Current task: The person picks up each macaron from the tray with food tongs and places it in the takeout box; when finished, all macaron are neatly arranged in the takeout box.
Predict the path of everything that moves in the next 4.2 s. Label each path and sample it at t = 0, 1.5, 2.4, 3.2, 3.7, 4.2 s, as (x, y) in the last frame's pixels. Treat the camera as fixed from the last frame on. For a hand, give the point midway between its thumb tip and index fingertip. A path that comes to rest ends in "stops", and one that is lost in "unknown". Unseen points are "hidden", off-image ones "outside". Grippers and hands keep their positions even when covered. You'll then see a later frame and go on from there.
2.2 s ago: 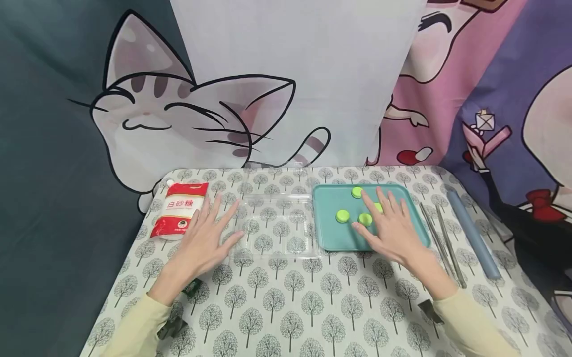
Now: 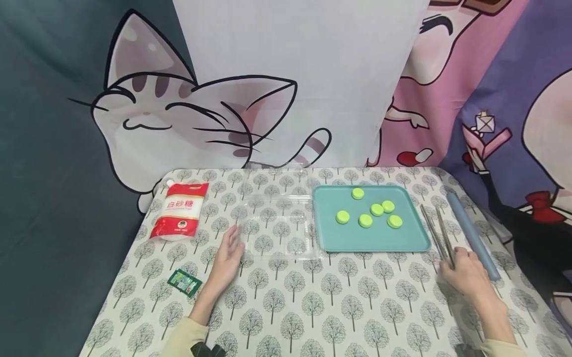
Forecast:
metal food tongs: (442, 242) (431, 248) (428, 248) (430, 238) (404, 220) (374, 213)
green macaron: (395, 221) (395, 221) (395, 220) (392, 203) (366, 189) (333, 184)
right hand: (455, 255) (446, 264) (442, 265) (444, 253) (418, 237) (388, 228)

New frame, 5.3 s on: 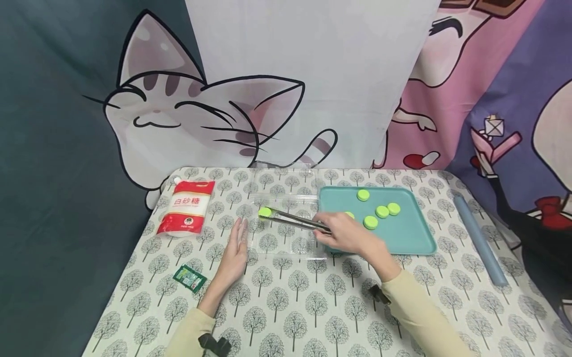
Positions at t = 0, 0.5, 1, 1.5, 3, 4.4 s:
metal food tongs: (300, 222) (296, 224) (298, 223) (318, 217) (417, 219) (421, 235)
right hand: (313, 229) (306, 230) (311, 231) (333, 229) (430, 237) (432, 246)

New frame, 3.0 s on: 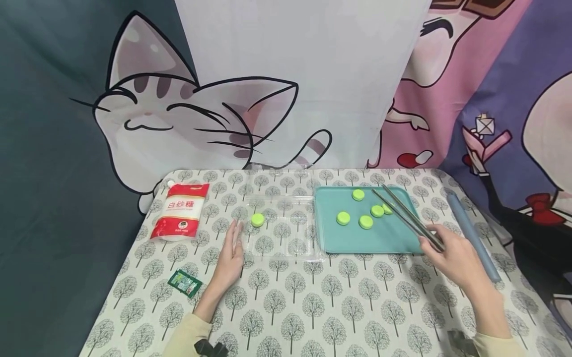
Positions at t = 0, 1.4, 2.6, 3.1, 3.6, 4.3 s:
metal food tongs: (411, 218) (415, 234) (397, 214) (368, 211) (338, 215) (311, 227)
green macaron: (388, 208) (389, 207) (364, 183) (330, 182) (301, 193) (277, 216)
right hand: (424, 236) (427, 245) (410, 229) (380, 225) (351, 228) (323, 236)

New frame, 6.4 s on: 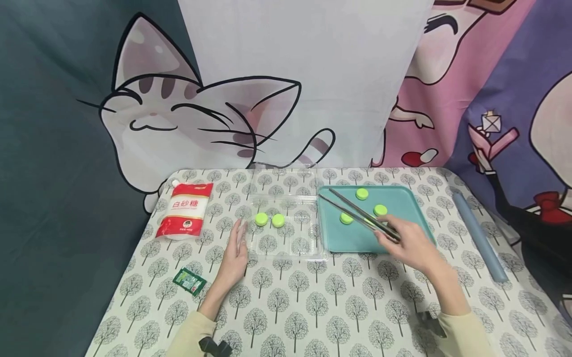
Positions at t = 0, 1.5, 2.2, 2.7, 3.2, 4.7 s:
metal food tongs: (362, 216) (410, 232) (409, 233) (412, 228) (397, 221) (327, 227)
green macaron: (381, 210) (381, 210) (379, 209) (379, 199) (360, 191) (294, 216)
right hand: (377, 230) (423, 244) (423, 245) (423, 241) (408, 237) (339, 235)

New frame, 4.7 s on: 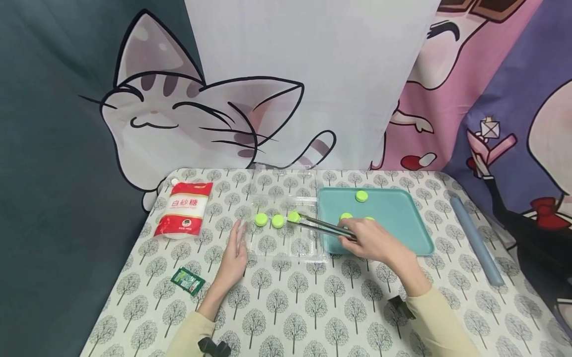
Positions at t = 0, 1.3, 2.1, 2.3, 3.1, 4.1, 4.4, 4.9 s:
metal food tongs: (327, 228) (326, 227) (371, 218) (380, 216) (387, 216) (385, 215) (380, 216) (363, 219)
green macaron: (361, 195) (361, 195) (361, 195) (361, 195) (361, 195) (356, 189) (346, 187) (325, 194)
right hand: (339, 237) (341, 237) (384, 233) (392, 230) (397, 226) (394, 228) (390, 229) (376, 232)

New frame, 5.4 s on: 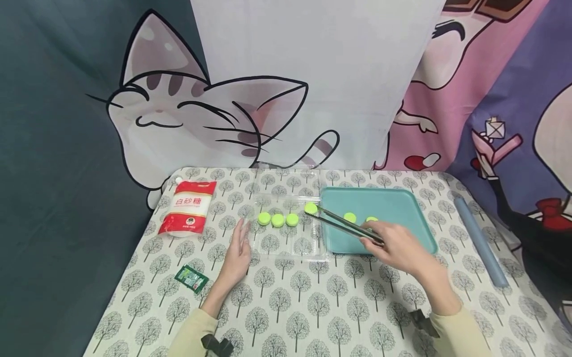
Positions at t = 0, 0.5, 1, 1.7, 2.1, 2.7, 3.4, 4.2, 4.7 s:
metal food tongs: (348, 226) (339, 225) (338, 225) (360, 224) (388, 228) (410, 243) (407, 247) (400, 235) (375, 231)
green macaron: (311, 208) (306, 216) stops
green macaron: (372, 220) (372, 220) (372, 220) (372, 220) (372, 220) (372, 220) (373, 221) (360, 205) (333, 202)
right hand: (361, 237) (352, 233) (351, 234) (376, 238) (402, 244) (421, 256) (420, 261) (414, 251) (389, 245)

